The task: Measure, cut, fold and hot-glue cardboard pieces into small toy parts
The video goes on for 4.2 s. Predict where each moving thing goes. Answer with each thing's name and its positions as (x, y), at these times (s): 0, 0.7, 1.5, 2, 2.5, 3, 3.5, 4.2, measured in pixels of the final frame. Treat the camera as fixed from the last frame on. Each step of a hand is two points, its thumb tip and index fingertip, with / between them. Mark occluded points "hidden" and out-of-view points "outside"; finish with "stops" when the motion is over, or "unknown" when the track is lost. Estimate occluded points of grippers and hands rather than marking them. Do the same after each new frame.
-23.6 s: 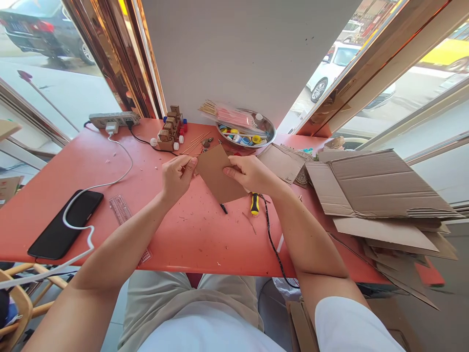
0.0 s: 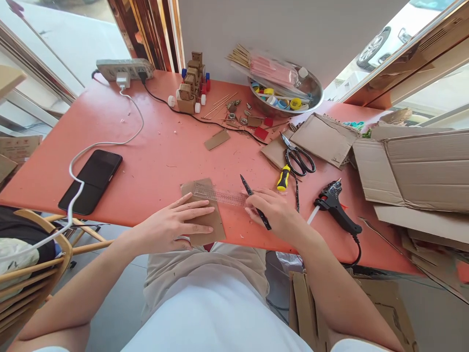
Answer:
black pen: (255, 202) (255, 182) (238, 186) stops
clear plastic ruler: (226, 197) (232, 184) (227, 185) stops
left hand: (188, 234)/(212, 232) (207, 251)/(219, 220) (211, 222)/(213, 191) (209, 221)/(214, 191) (210, 219)/(213, 192) (208, 218)/(214, 192) stops
right hand: (249, 203)/(248, 214) (255, 185)/(246, 193) (234, 188)/(223, 192) (239, 188)/(223, 193) (241, 188)/(225, 193) (236, 188)/(225, 193) stops

